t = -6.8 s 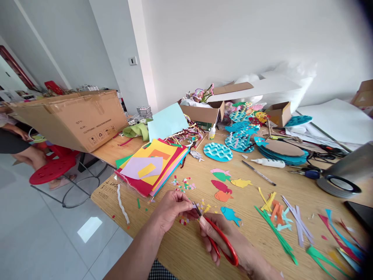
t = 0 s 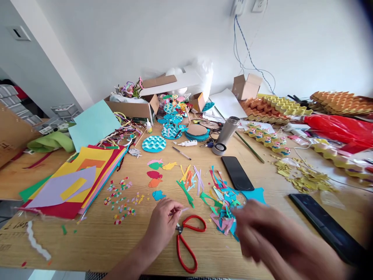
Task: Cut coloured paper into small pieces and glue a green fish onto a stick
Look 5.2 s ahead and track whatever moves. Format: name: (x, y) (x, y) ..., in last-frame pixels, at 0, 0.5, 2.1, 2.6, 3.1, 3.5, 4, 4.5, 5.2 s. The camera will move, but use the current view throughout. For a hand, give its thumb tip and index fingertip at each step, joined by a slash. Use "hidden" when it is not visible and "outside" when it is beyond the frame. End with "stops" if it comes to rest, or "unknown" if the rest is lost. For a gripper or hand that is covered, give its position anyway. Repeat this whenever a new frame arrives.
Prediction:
red-handled scissors: (188, 237) (188, 237) (182, 231) (170, 214) (158, 197) (148, 183) (147, 188) (151, 186) (143, 201)
lilac paper strip: (183, 209) (198, 198) (202, 206) stops
green paper scrap: (210, 203) (212, 202) (154, 205) (101, 202) (103, 191) (120, 178) (138, 187) (135, 183) (99, 177)
left hand: (181, 210)/(185, 210) (196, 199)/(202, 202) (161, 207)/(159, 210) (106, 204)/(106, 205) (106, 195)/(106, 195) (123, 183)/(123, 184) (139, 193)/(139, 194) (131, 188)/(130, 190) (100, 183)/(103, 184)
right hand: (243, 228)/(231, 216) (223, 205)/(222, 208) (181, 236)/(182, 223) unknown

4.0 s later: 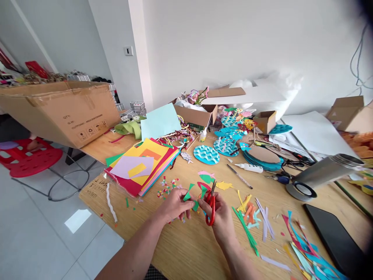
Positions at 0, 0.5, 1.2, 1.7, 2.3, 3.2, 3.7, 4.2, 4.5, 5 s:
red-handled scissors: (211, 204) (215, 203) (207, 216) (205, 227) (205, 226) (205, 226) (206, 225) (210, 225) (220, 235) (269, 277)
green paper scrap: (196, 195) (193, 190) (163, 170) (188, 188) (190, 194) (191, 195) (191, 195) (193, 194) (203, 196) (244, 223)
left hand: (197, 203)/(193, 203) (190, 194)/(187, 195) (166, 176)/(165, 178) (187, 193)/(184, 193) (189, 200)/(186, 200) (191, 199)/(188, 201) (191, 197)/(188, 199) (193, 199)/(189, 201) (202, 204)/(198, 206) (244, 227)/(237, 224)
right hand: (199, 200)/(206, 199) (205, 196)/(209, 196) (194, 211)/(202, 216) (190, 219)/(201, 227) (191, 219)/(200, 227) (191, 220)/(201, 227) (191, 219)/(201, 227) (195, 217)/(205, 226) (204, 226)/(215, 234) (245, 259)/(256, 269)

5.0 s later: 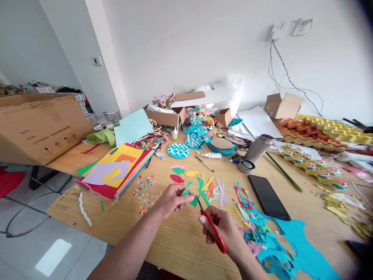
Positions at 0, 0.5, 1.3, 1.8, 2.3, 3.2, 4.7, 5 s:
red-handled scissors: (212, 226) (225, 243) (216, 238) (217, 240) (221, 244) (264, 239) (209, 246) (207, 243)
green paper scrap: (196, 194) (205, 193) (204, 196) (206, 197) (207, 197) (223, 220) (195, 200) (195, 200)
left hand: (194, 196)/(192, 197) (204, 194)/(200, 195) (206, 198)/(203, 201) (209, 199)/(204, 203) (211, 199)/(206, 203) (240, 233)/(235, 239) (197, 201)/(195, 205) (196, 201)/(194, 205)
right hand: (195, 218)/(205, 225) (207, 228)/(215, 240) (201, 223)/(211, 236) (202, 224)/(212, 239) (205, 229)/(217, 245) (248, 223)/(254, 227) (196, 226)/(203, 243) (194, 224)/(201, 240)

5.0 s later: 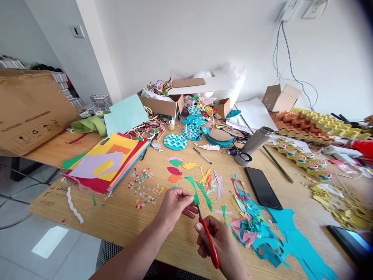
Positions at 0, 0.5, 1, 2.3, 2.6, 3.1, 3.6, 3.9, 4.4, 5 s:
red-handled scissors: (208, 237) (206, 235) (207, 235) (209, 235) (209, 235) (208, 236) (208, 237) (208, 237) (208, 238) (210, 248)
green paper scrap: (195, 194) (194, 194) (195, 194) (196, 193) (197, 193) (198, 195) (198, 196) (198, 197) (198, 200) (197, 205)
left hand: (198, 197)/(194, 200) (197, 196)/(193, 198) (197, 196)/(193, 199) (199, 196)/(195, 199) (199, 197)/(196, 200) (199, 200)/(196, 204) (200, 201)/(197, 205) (199, 203)/(197, 206) (199, 205)/(196, 208) (207, 206)/(204, 211)
right hand: (195, 220)/(201, 234) (192, 219)/(200, 232) (192, 219)/(200, 233) (193, 220)/(205, 232) (194, 220)/(206, 232) (192, 220)/(204, 232) (192, 222)/(205, 233) (193, 220)/(204, 233) (192, 220)/(204, 233) (193, 233)/(207, 245)

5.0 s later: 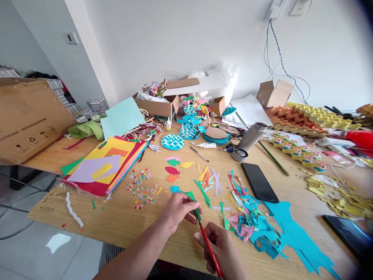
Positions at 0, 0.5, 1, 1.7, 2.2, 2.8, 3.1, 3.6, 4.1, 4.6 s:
red-handled scissors: (208, 243) (222, 234) (212, 211) (216, 244) (216, 241) (217, 241) (218, 241) (228, 247) (223, 246) (195, 231)
green paper scrap: (194, 202) (194, 206) (199, 206) (201, 202) (208, 207) (199, 208) (201, 207) (209, 212) (205, 212) (182, 197)
left hand: (203, 202)/(201, 208) (202, 204)/(200, 207) (198, 221)/(197, 206) (195, 204)/(190, 205) (199, 208)/(195, 209) (201, 208)/(197, 209) (202, 209)/(198, 210) (210, 212)/(205, 214) (205, 211)/(202, 213) (182, 198)/(181, 200)
right hand: (191, 230)/(206, 241) (203, 225)/(214, 230) (196, 205)/(205, 205) (202, 240)/(214, 247) (198, 231)/(209, 239) (199, 231)/(211, 239) (200, 230)/(213, 239) (209, 233)/(223, 245) (203, 230)/(217, 243) (183, 217)/(188, 230)

